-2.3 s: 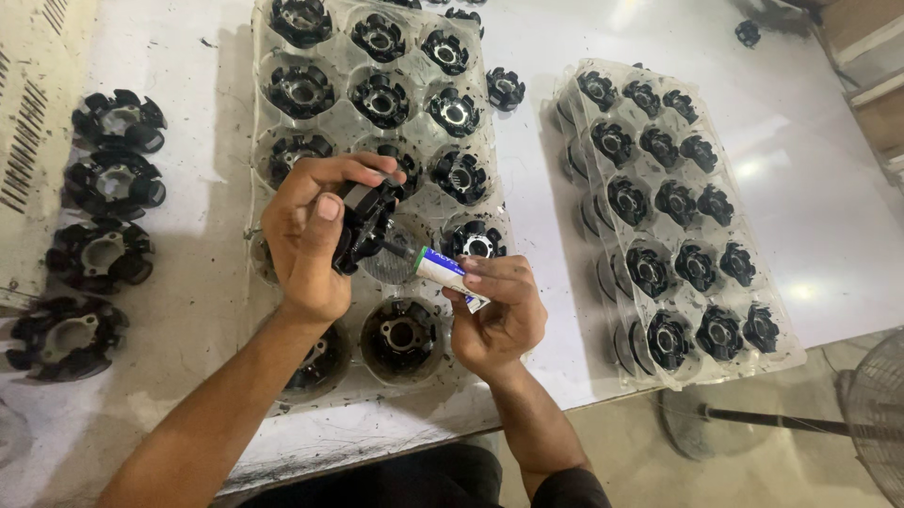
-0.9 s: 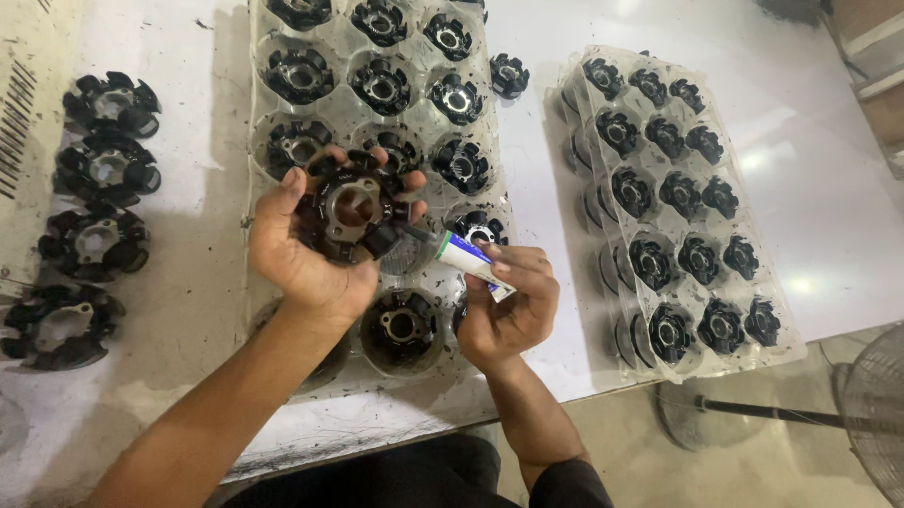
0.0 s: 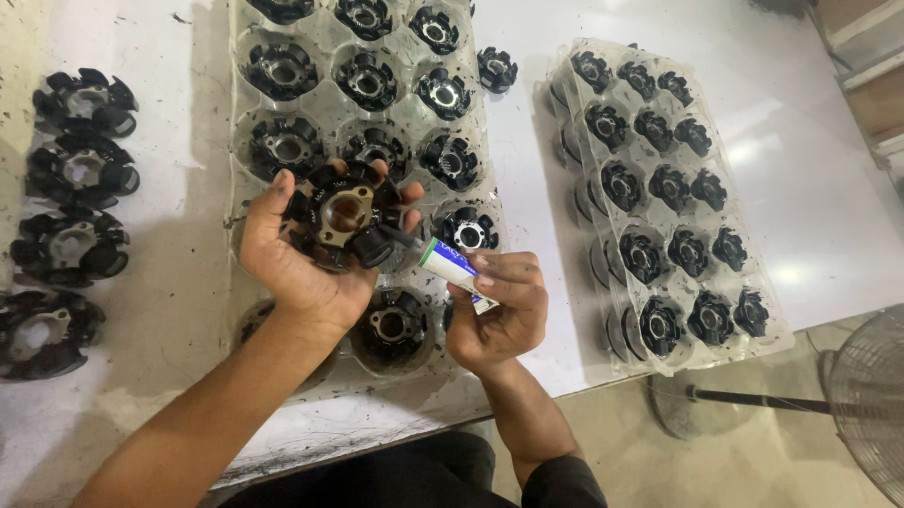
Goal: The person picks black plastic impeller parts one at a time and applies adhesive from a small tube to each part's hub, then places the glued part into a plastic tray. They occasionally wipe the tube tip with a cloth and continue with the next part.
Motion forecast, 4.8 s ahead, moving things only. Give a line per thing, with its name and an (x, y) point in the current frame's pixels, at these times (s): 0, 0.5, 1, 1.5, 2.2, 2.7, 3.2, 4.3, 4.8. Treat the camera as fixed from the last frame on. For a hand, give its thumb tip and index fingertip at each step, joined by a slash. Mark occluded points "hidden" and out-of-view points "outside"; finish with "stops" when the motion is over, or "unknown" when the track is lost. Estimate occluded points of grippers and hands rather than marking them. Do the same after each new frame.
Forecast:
adhesive tube: (449, 265) (478, 246) (507, 232) (485, 237) (445, 304) (437, 305) (437, 308) stops
black impeller part: (346, 213) (360, 205) (396, 242) stops
black impeller part: (391, 323) (391, 323) (391, 323) (331, 219) (348, 259) (352, 261) (345, 261) (329, 267) (328, 268)
left hand: (279, 176)/(343, 164) (336, 164)/(361, 160) (426, 364)/(402, 325) (341, 261)/(320, 181) (301, 252)/(348, 209) (319, 247)/(355, 212) (300, 242)/(342, 213) (261, 249)/(312, 220) (260, 247)/(316, 221)
right hand: (452, 273)/(484, 280) (479, 259)/(514, 256) (512, 248)/(543, 242) (491, 263)/(519, 243) (446, 310)/(483, 315) (445, 310)/(472, 320) (446, 312)/(474, 323) (442, 314)/(477, 325) (435, 318)/(468, 325)

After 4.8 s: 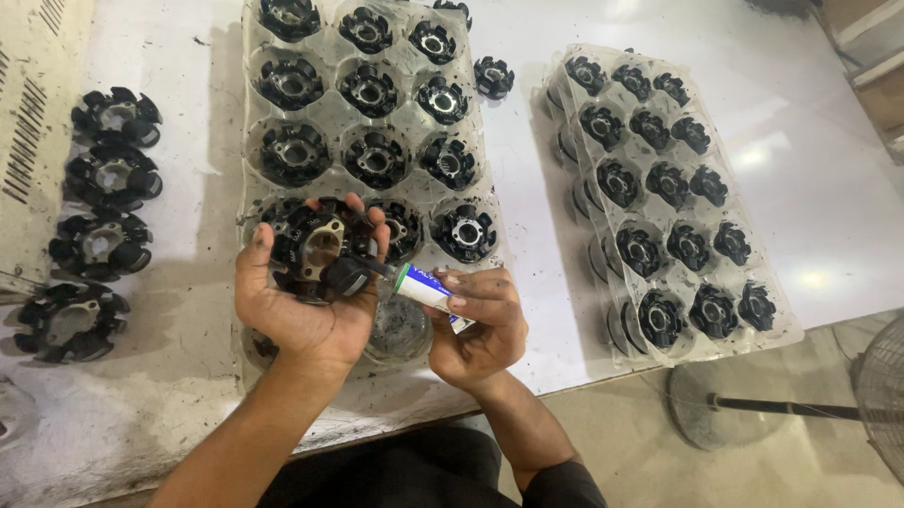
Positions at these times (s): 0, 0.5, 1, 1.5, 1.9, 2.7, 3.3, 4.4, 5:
adhesive tube: (424, 289) (530, 268) (546, 262) (513, 242) (422, 243) (410, 268) (416, 274) (445, 292) (428, 299)
black impeller part: (325, 250) (401, 327) (393, 319) stops
black impeller part: (479, 311) (479, 311) (479, 311) (387, 242) (317, 205) (329, 225) (333, 229) (321, 260) (320, 267)
left hand: (261, 228)/(314, 207) (412, 294)/(424, 292) (496, 362)/(469, 323) (383, 276)/(362, 200) (267, 168)/(309, 140) (319, 218)/(339, 177) (315, 216)/(338, 181) (253, 248)/(298, 206) (263, 253)/(306, 220)
right hand: (425, 296)/(455, 300) (532, 283)/(566, 277) (553, 279)/(586, 272) (517, 257)/(540, 241) (432, 261)/(457, 244) (417, 282)/(442, 284) (421, 286)/(446, 290) (446, 301)/(481, 298) (432, 310)/(466, 315)

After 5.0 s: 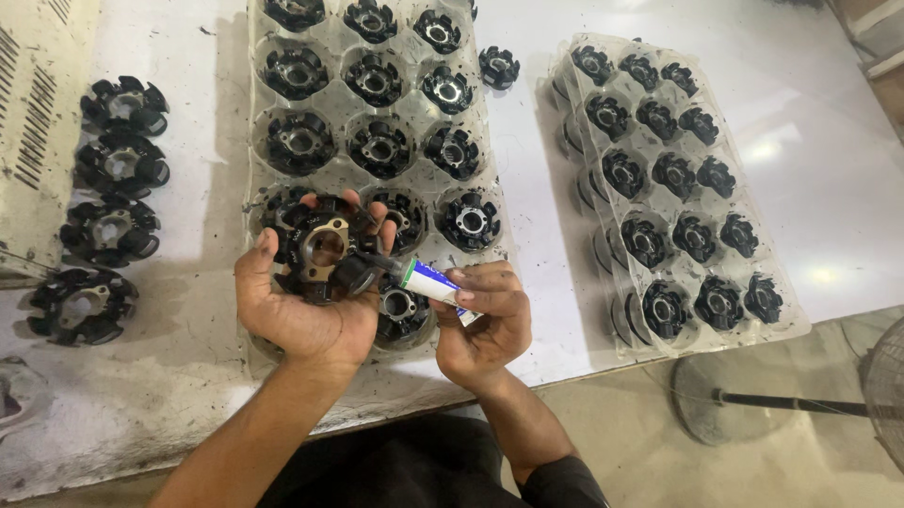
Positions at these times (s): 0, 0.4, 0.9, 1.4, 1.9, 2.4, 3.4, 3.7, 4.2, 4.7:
adhesive tube: (431, 282) (429, 280) (590, 304) (613, 311) (571, 285) (468, 287) (425, 344) (427, 340) (424, 323) (416, 314)
black impeller part: (323, 248) (328, 244) (503, 307) (481, 298) stops
black impeller part: (469, 220) (469, 220) (469, 220) (494, 226) (482, 258) (361, 252) (327, 308) (327, 303) (313, 289) (321, 287)
left hand: (267, 233)/(310, 202) (267, 226)/(315, 201) (508, 275)/(512, 277) (489, 244)/(478, 231) (476, 286)/(453, 270) (352, 292)/(333, 204) (329, 310)/(337, 268) (321, 300)/(332, 259) (241, 285)/(284, 236) (259, 276)/(310, 244)
right hand: (435, 294)/(469, 298) (435, 289)/(465, 293) (598, 323)/(632, 323) (621, 329)/(650, 330) (577, 303)/(600, 294) (473, 303)/(496, 286) (431, 351)/(456, 362) (430, 348)/(455, 360) (431, 330)/(462, 336) (418, 322)/(449, 330)

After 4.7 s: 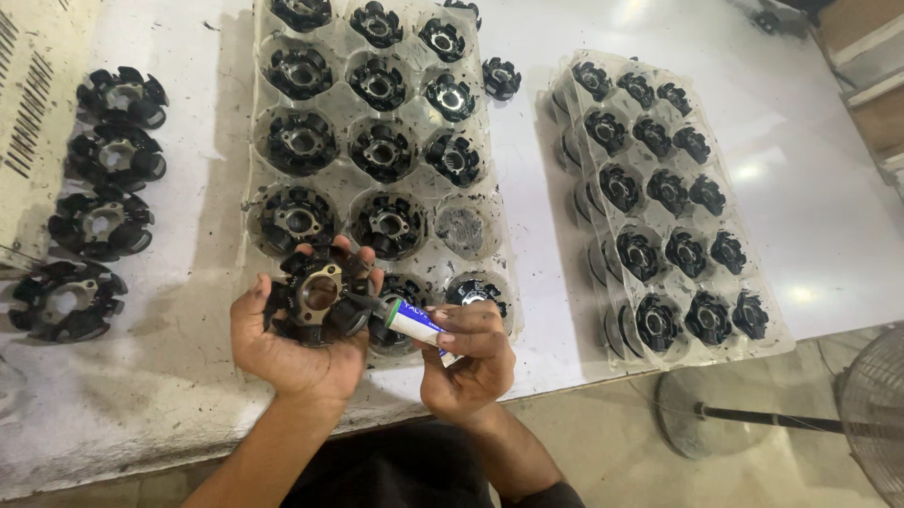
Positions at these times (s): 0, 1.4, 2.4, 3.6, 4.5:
adhesive tube: (415, 323) (601, 324) (500, 277) (446, 262) (437, 352)
black impeller part: (321, 294) (464, 226) stops
black impeller part: (301, 143) (301, 143) (326, 223) (380, 279) (312, 324)
left hand: (257, 280)/(309, 249) (455, 202)/(480, 183) (307, 216)/(323, 246) (388, 281)/(351, 235) (263, 315)/(314, 277)
right hand: (416, 331)/(448, 340) (600, 339)/(633, 344) (510, 291)/(525, 278) (449, 284)/(454, 273) (434, 363)/(467, 366)

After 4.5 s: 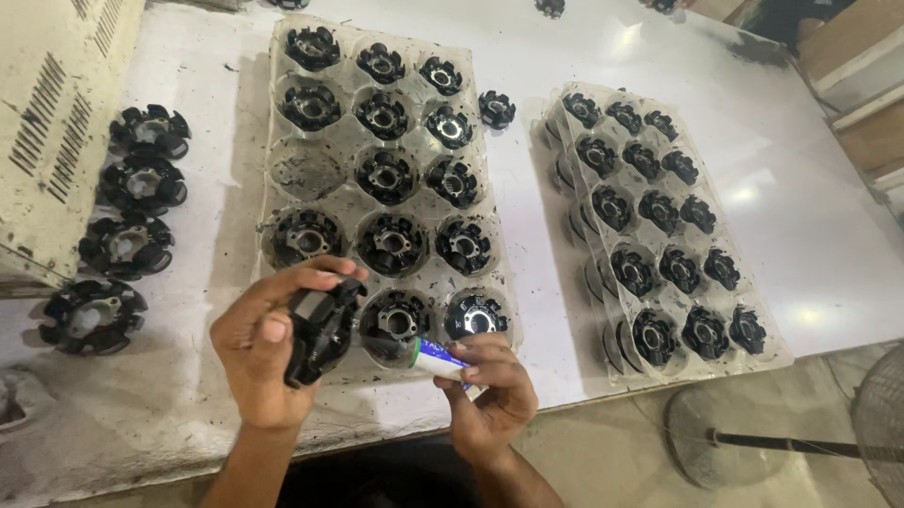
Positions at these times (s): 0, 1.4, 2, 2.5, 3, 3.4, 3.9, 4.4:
adhesive tube: (441, 363) (430, 375) (430, 372) (426, 374) (424, 369) (473, 339) (495, 348) (480, 311)
black impeller part: (323, 332) (349, 330) (326, 327) (329, 335) (331, 330) (290, 191) (310, 170) (310, 170)
left hand: (280, 321)/(326, 288) (322, 317)/(352, 288) (253, 315)/(307, 274) (272, 318)/(320, 284) (275, 305)/(325, 281) (245, 165)/(282, 165) (319, 111)/(309, 101) (346, 112)/(327, 125)
right hand: (438, 374)/(469, 376) (433, 381)/(452, 395) (435, 375)/(457, 386) (428, 379)/(449, 394) (431, 373)/(448, 388) (472, 351)/(500, 351) (496, 359)/(521, 356) (482, 328)/(505, 319)

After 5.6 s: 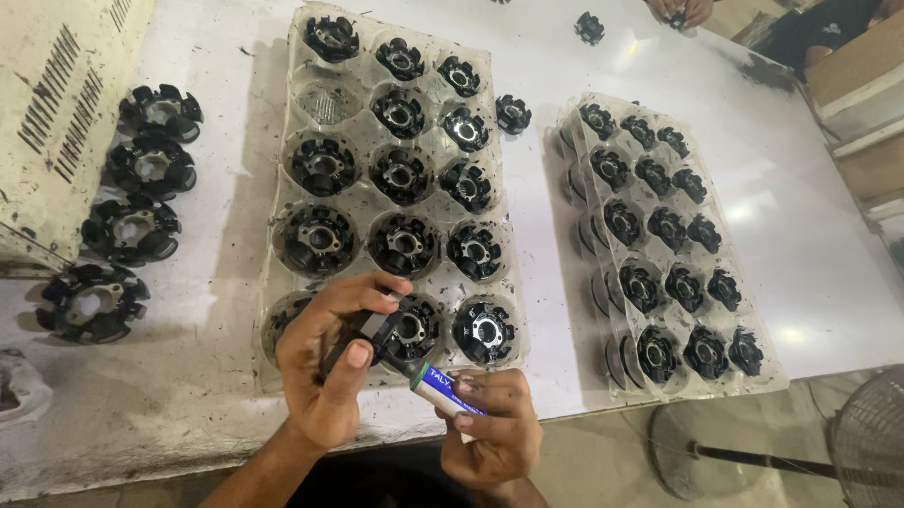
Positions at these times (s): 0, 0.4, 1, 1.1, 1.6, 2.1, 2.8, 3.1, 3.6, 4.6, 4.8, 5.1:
adhesive tube: (444, 392) (445, 391) (455, 383) (464, 378) (445, 382) (445, 382) (506, 371) (509, 381) (499, 371) (472, 337) (464, 367) (458, 404)
black impeller part: (362, 339) (364, 336) (351, 328) (352, 329) (358, 335) (357, 331) (321, 90) (328, 97) (335, 101) stops
black impeller part: (400, 174) (400, 174) (400, 174) (400, 174) (400, 174) (400, 174) (400, 174) (400, 174) (406, 176) (375, 317) (363, 322) (390, 350)
left hand: (363, 343)/(385, 304) (355, 333)/(380, 293) (293, 312)/(341, 279) (291, 313)/(341, 278) (307, 315)/(352, 292) (307, 311)/(352, 294) (290, 35)/(289, 30) (321, 58)/(333, 61) (413, 203)/(393, 193) (345, 355)/(356, 259) (305, 336)/(351, 257) (352, 360)/(384, 312)
right hand: (445, 402)/(466, 415) (451, 400)/(467, 415) (453, 389)/(481, 403) (457, 384)/(487, 400) (445, 388)/(467, 405) (447, 390)/(465, 402) (510, 383)/(534, 387) (510, 387)/(536, 393) (500, 382)/(524, 381) (472, 357)/(490, 332) (463, 382)/(493, 369) (452, 410)/(486, 426)

